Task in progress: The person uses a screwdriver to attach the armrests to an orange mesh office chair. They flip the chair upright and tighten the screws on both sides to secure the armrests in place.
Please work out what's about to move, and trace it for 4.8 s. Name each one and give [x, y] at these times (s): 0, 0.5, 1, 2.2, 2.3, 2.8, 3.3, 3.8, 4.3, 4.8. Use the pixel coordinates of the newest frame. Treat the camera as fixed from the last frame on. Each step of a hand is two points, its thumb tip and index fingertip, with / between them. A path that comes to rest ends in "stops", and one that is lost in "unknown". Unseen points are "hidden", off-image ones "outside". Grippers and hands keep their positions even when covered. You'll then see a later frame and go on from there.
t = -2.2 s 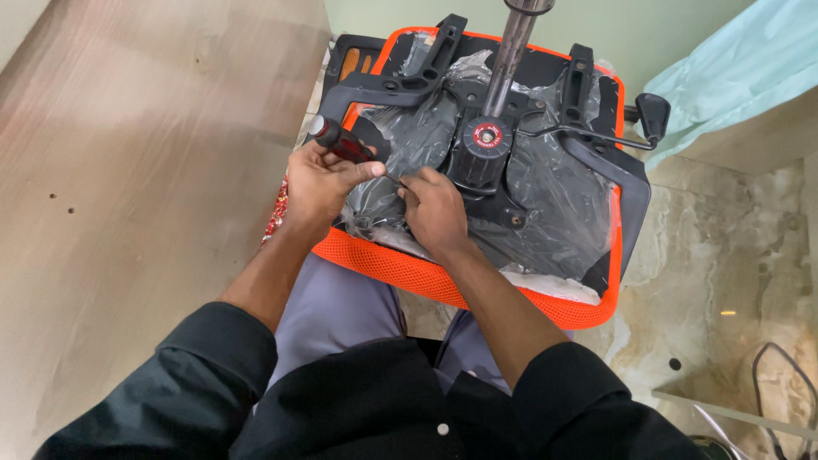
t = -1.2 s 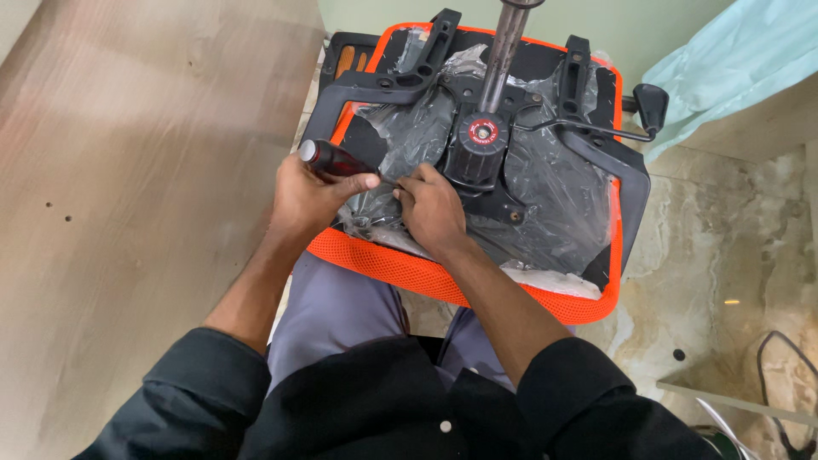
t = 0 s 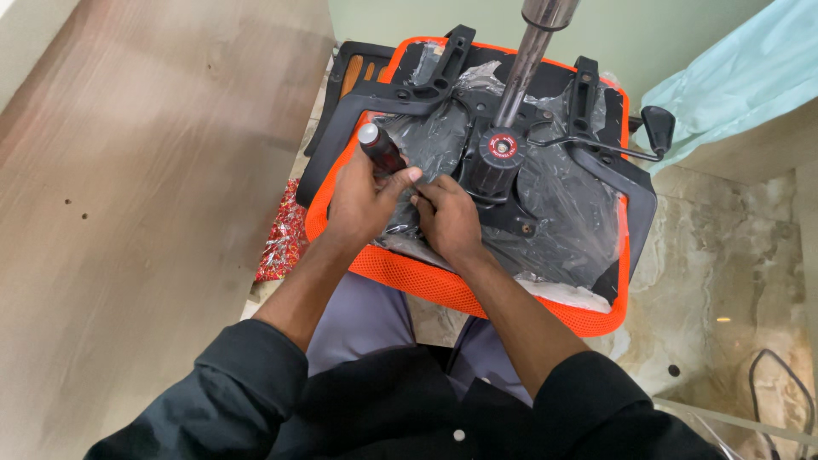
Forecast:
red and black screwdriver: [389, 156] [393, 154] [381, 152] [361, 167] [373, 170] [367, 180] [380, 173] [386, 175] [389, 183] [393, 192]
left hand: [418, 176]/[395, 150] [423, 179]/[393, 154] [397, 173]/[382, 144] [388, 180]/[369, 163] [388, 188]/[367, 143] [375, 200]/[359, 159] [396, 195]/[381, 152] [407, 192]/[395, 164] [409, 204]/[406, 170] [411, 210]/[405, 171]

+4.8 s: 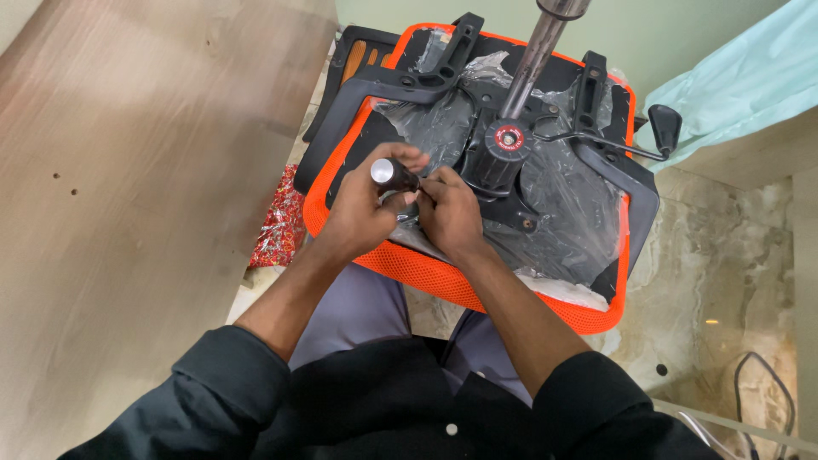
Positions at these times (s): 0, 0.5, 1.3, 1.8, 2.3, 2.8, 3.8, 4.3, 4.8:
red and black screwdriver: [399, 178] [404, 168] [457, 137] [448, 177] [447, 200] [451, 218] [471, 232] [495, 155] [465, 108]
orange mesh office chair: [482, 175] [482, 175] [482, 175] [482, 175] [482, 175] [490, 158] [495, 164] [500, 163] [506, 168]
small black metal part: hidden hidden [408, 179] [408, 184] [405, 182] [413, 180] [430, 175] stops
left hand: [416, 198]/[412, 157] [418, 191]/[413, 142] [416, 195]/[406, 166] [419, 201]/[411, 168] [408, 205]/[416, 174] [371, 159]/[321, 142] [438, 178]/[444, 155] [437, 187]/[455, 166] [440, 181]/[444, 166]
right hand: [420, 194]/[417, 187] [420, 193]/[420, 186] [481, 187]/[488, 165] [477, 216]/[483, 194] [471, 224]/[479, 209] [464, 239]/[489, 241] [481, 247]/[511, 255] [507, 194]/[500, 215] [463, 161]/[465, 129]

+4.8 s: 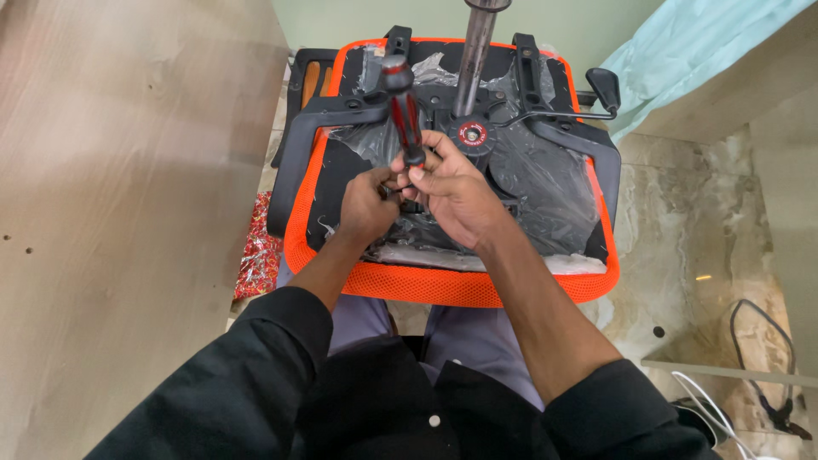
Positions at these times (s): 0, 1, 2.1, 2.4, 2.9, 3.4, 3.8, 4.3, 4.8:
red and black screwdriver: [406, 123] [437, 146] [438, 147] [441, 152] [445, 161] [443, 159] [435, 157] [445, 145] [444, 158]
left hand: [401, 194]/[402, 179] [410, 206]/[406, 190] stops
right hand: [414, 173]/[411, 142] [410, 170]/[435, 148] [409, 146]/[435, 121] [424, 170]/[428, 127] [452, 180]/[446, 148] [465, 172]/[423, 147] [426, 178]/[422, 142] [421, 152]/[435, 115] [414, 166]/[428, 119]

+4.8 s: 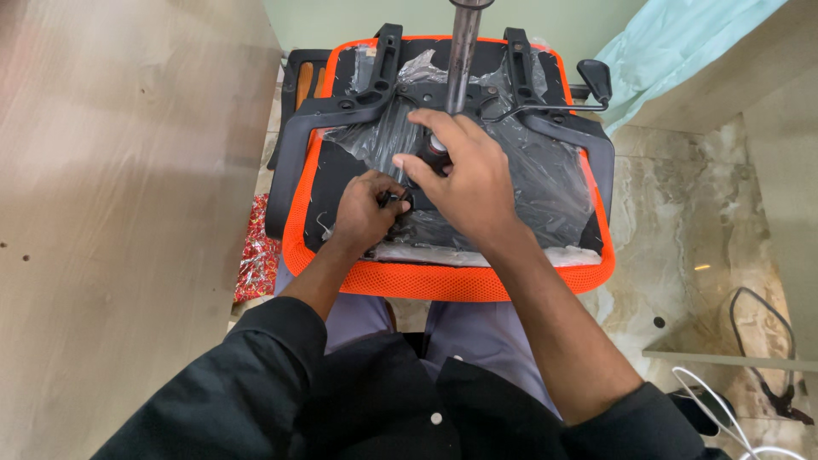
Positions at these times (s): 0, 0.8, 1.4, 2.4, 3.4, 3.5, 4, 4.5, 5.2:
red and black screwdriver: [433, 155] [433, 150] [444, 144] [450, 163] [457, 163] [455, 166] [462, 164] [447, 167] [449, 192]
right hand: [404, 164]/[415, 116] [418, 162]/[412, 116] [421, 139]/[446, 122] [425, 156]/[453, 147] [432, 164]/[457, 149] [428, 154]/[466, 147] [446, 160]/[471, 148] [425, 156]/[455, 145] [446, 195]/[449, 179]

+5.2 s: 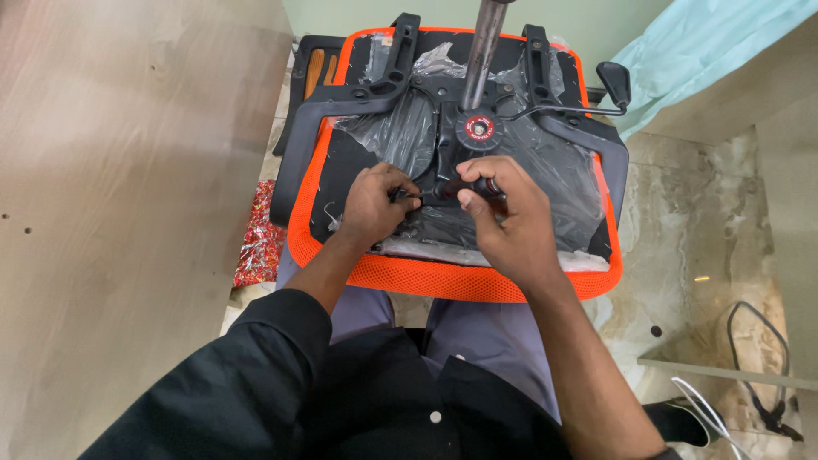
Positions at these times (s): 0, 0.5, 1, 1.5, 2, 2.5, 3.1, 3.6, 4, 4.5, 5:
red and black screwdriver: [468, 189] [462, 172] [474, 170] [475, 172] [474, 164] [476, 182] [453, 170] [460, 164] [449, 172] [457, 164] [456, 150]
right hand: [464, 193]/[468, 176] [453, 182]/[456, 157] [455, 171]/[484, 144] [456, 172]/[486, 148] [471, 177]/[480, 142] [468, 194]/[481, 163] [456, 192]/[453, 157] [457, 183]/[452, 136] [453, 190]/[440, 135] [457, 178]/[450, 134] [442, 161]/[451, 130]

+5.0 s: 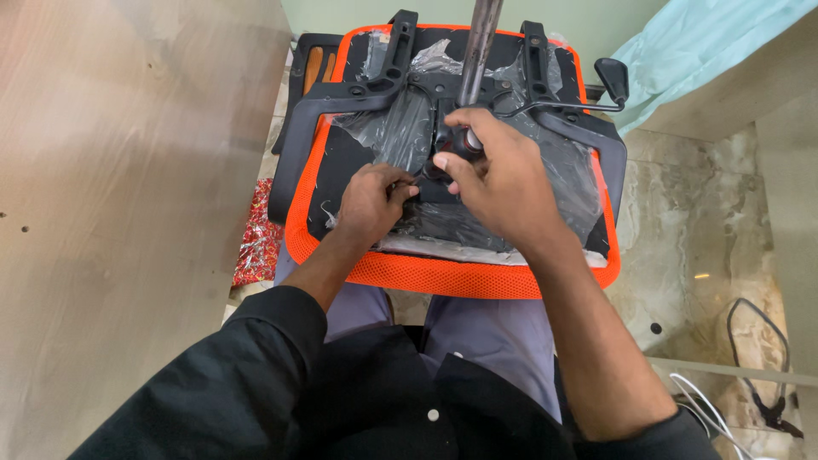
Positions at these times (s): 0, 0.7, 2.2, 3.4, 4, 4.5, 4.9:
red and black screwdriver: [454, 148] [467, 138] [483, 154] [478, 156] stops
right hand: [440, 159]/[449, 128] [445, 138]/[487, 135] [471, 145]/[511, 147] [473, 151]/[501, 132] [476, 142]/[501, 136] [471, 147]/[497, 138] [482, 152]/[504, 149]

